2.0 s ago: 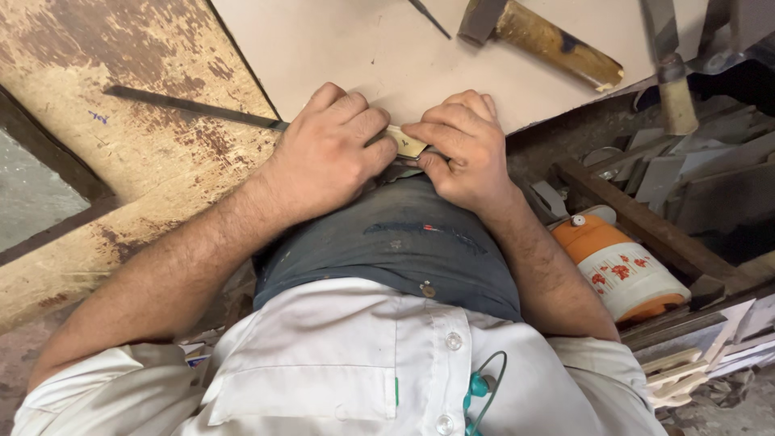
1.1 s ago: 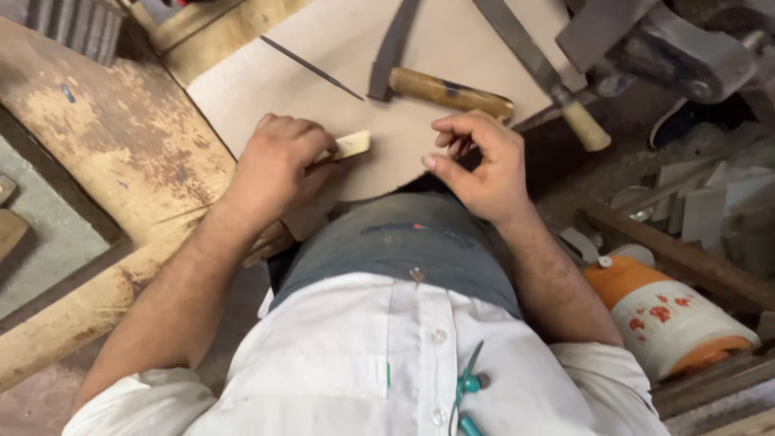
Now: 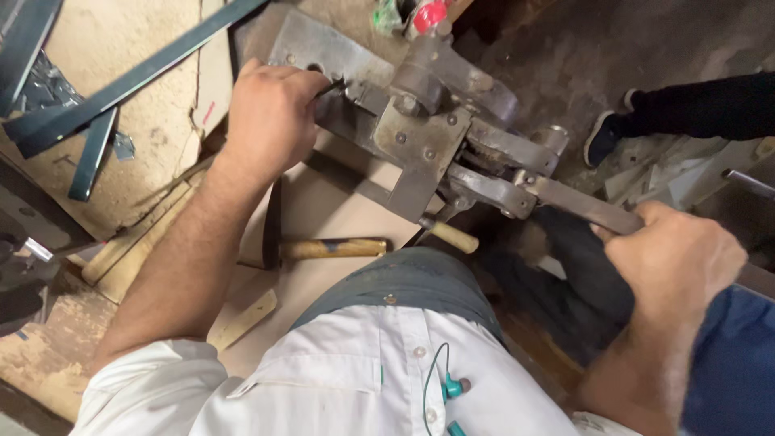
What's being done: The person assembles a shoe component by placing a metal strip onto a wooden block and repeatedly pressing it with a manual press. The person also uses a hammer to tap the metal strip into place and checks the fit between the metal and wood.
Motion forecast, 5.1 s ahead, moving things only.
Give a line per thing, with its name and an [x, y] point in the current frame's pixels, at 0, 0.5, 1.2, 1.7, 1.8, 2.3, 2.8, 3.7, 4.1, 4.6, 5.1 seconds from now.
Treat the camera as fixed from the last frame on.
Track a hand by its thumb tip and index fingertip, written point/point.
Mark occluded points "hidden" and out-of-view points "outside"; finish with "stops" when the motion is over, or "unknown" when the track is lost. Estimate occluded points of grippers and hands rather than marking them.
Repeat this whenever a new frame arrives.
dark blue steel strip: [212, 160] [204, 149] [194, 157] [185, 164] [176, 242] [162, 429] [212, 371] [220, 366] [218, 367] [219, 364] [213, 368]
small pale wooden block: [246, 320] [246, 320] [246, 320] [246, 320] [246, 320] [232, 340] [254, 327] [256, 331] [252, 333] [249, 336] [241, 341]
small manual press's steel lever: [648, 230] [643, 246] [652, 251] [629, 295] [390, 367] stops
left hand: [309, 102]/[322, 89] [296, 101]/[326, 82] [290, 81]/[313, 77] [293, 174]/[321, 167] [295, 242]/[312, 228] [239, 366]/[238, 366] [232, 357]/[218, 342] [230, 363]/[222, 346] [229, 364]/[219, 347] [231, 362]/[221, 347] [233, 359]/[235, 348]
right hand: [596, 229]/[643, 228] [576, 226]/[613, 223] [577, 227]/[610, 221] [552, 238]/[596, 206] [516, 241]/[552, 217] [292, 354]/[273, 333] [286, 319]/[260, 309] [293, 318]/[272, 307] [292, 318]/[273, 306] [293, 319]/[274, 306] [290, 325]/[268, 309]

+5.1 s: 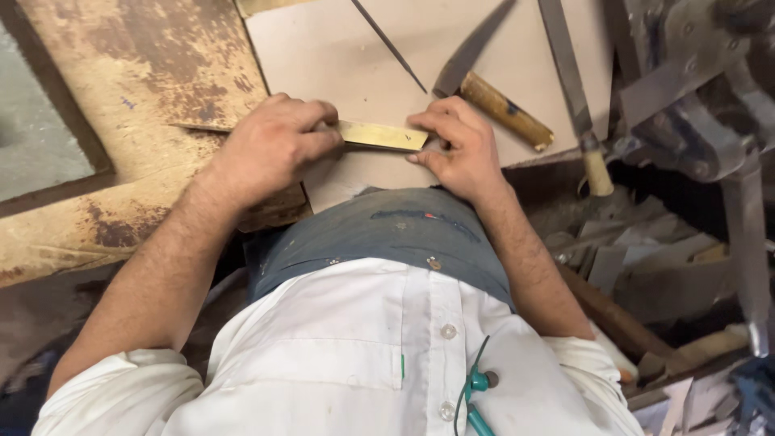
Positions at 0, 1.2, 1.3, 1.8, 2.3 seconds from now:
dark blue steel strip: [297, 138] [73, 136] [83, 134] [182, 41] [247, 7]
small pale wooden block: [375, 134] [409, 102] stops
wooden-handled hammer: [490, 99] [490, 99] [490, 99] [490, 99] [503, 52]
heavy ridged metal block: hidden hidden outside [254, 28] [254, 28]
left hand: [330, 146]/[344, 137] [191, 187]/[182, 180] [191, 181]/[180, 173] [179, 27]/[168, 24] outside
right hand: [411, 160]/[414, 126] outside outside [432, 45]/[448, 12] [474, 116]/[495, 85]

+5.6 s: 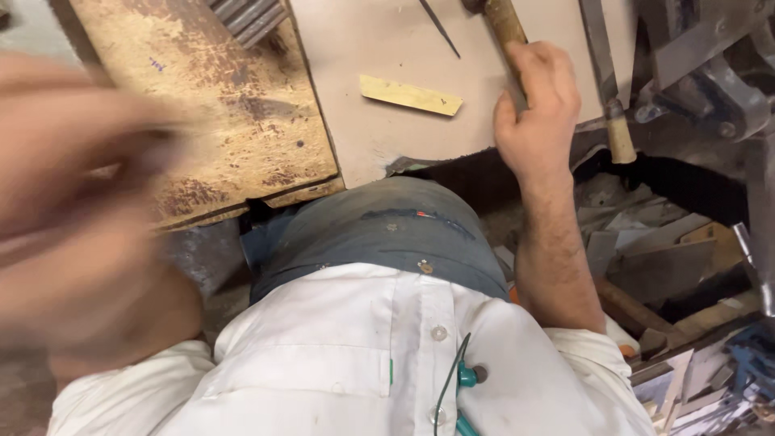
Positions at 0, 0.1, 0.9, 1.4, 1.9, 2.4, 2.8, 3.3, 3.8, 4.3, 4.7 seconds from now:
dark blue steel strip: hidden [264, 140] [338, 128] [337, 129] [303, 110] outside outside hidden hidden hidden hidden
small pale wooden block: [409, 96] [409, 96] [412, 126] [413, 126] [389, 143] stops
wooden-handled hammer: [509, 34] [516, 59] stops
large manual press's long dark lever: hidden hidden hidden hidden hidden hidden hidden hidden [618, 180] [590, 183] [572, 181]
left hand: [243, 178]/[236, 159] [344, 169]/[340, 154] [379, 130]/[395, 109] [381, 129]/[395, 114] [383, 183]/[390, 160] [258, 22]/outside outside outside outside outside outside
right hand: [504, 98]/[508, 53] [491, 122]/[479, 74] [453, 135]/[444, 109] [447, 139]/[440, 111] [459, 156]/[486, 149] [347, 85]/[342, 69] unknown

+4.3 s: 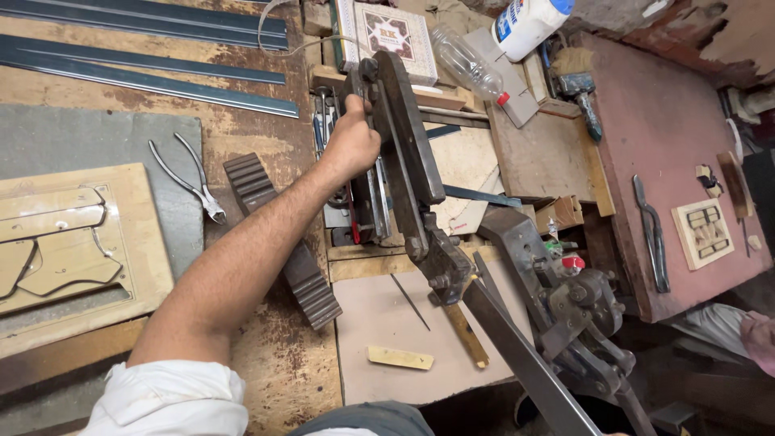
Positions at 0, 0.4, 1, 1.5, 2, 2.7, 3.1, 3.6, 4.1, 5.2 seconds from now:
dark blue steel strip: [356, 87] [354, 84] [312, 135] [258, 389] [318, 388] [322, 404] [321, 408] [308, 405] [201, 377] [272, 273]
small pale wooden block: [400, 358] [400, 358] [400, 358] [400, 358] [378, 380] [388, 389] [388, 391] [355, 368] stops
wooden-handled hammer: [461, 327] [461, 327] [461, 327] [461, 327] [461, 327] [461, 327] [461, 327] [461, 327] [461, 327] [341, 362]
large manual press's long dark lever: [533, 369] [523, 372] [593, 282] hidden hidden hidden hidden hidden hidden hidden
left hand: [366, 130]/[362, 105] [365, 133]/[361, 108] [368, 183]/[365, 167] [333, 397]/[333, 390] [368, 409]/[370, 382] [374, 402]/[383, 385] [374, 404]/[383, 387] outside/[355, 434] [273, 425]/[270, 416] [281, 298]/[273, 294]
right hand: [648, 403]/[637, 405] [632, 424]/[617, 420] [665, 357]/[660, 359] [373, 423]/[373, 403] [401, 400]/[408, 394] [400, 406]/[397, 383] [403, 406]/[400, 385] [397, 420]/[402, 415] [368, 420]/[372, 404] [354, 404]/[357, 363]

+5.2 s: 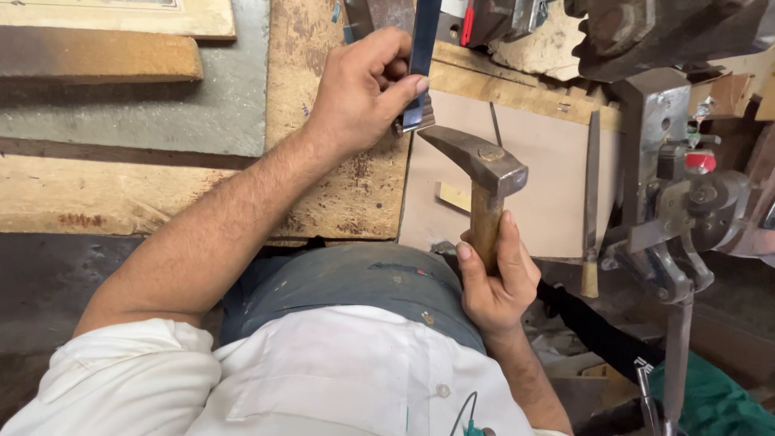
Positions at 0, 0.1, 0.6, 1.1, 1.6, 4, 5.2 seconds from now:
dark blue steel strip: [426, 30] [430, 31] [441, 38] [443, 48] [442, 43] hidden [406, 190]
small pale wooden block: [458, 197] [458, 197] [458, 197] [458, 197] [458, 197] [458, 197] [469, 209]
wooden-handled hammer: [487, 200] [487, 201] [473, 192] [475, 200] [487, 204] [532, 188] [532, 188]
left hand: [421, 77]/[414, 66] [424, 79]/[415, 68] [430, 87]/[423, 71] stops
right hand: [467, 245]/[510, 210] [463, 242]/[506, 208] [461, 240]/[495, 205] [464, 241]/[496, 208] [468, 239]/[505, 202] [514, 231]/[526, 194] [464, 229]/[478, 207]

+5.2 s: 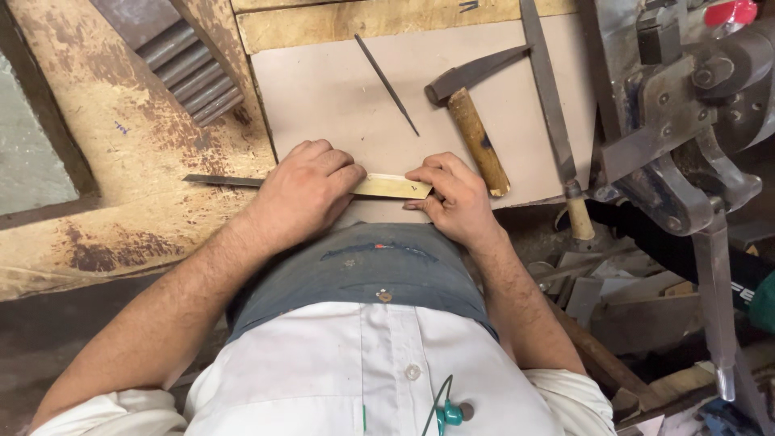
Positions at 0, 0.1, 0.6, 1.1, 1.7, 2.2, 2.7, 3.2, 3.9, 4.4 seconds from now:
dark blue steel strip: [309, 188] [309, 188] [313, 192] [321, 193] [328, 191] [472, 109] [694, 15] [664, 17] [686, 9] [678, 20]
small pale wooden block: [387, 185] [387, 186] [389, 183] [391, 182] [390, 181] [375, 161] stops
small manual press's steel lever: [717, 305] [717, 305] [717, 305] [717, 305] [717, 305] [717, 305] [646, 336] [676, 351] [690, 354] [674, 355]
left hand: [349, 193]/[357, 176] [348, 193]/[357, 177] [346, 194]/[358, 173] [304, 203]/[329, 184] [305, 204]/[337, 186] [410, 121]/[460, 114] [605, 41]/[658, 20] [622, 22]/[663, 8] [653, 12]/outside [641, 21]/[679, 13]
right hand: [405, 203]/[410, 174] [405, 203]/[410, 174] [411, 191]/[414, 172] [418, 192]/[422, 174] [413, 191]/[420, 170] [612, 227]/[676, 220] [620, 297]/[635, 301] [640, 299]/[647, 309] [656, 312]/[657, 311] [650, 316]/[647, 317]

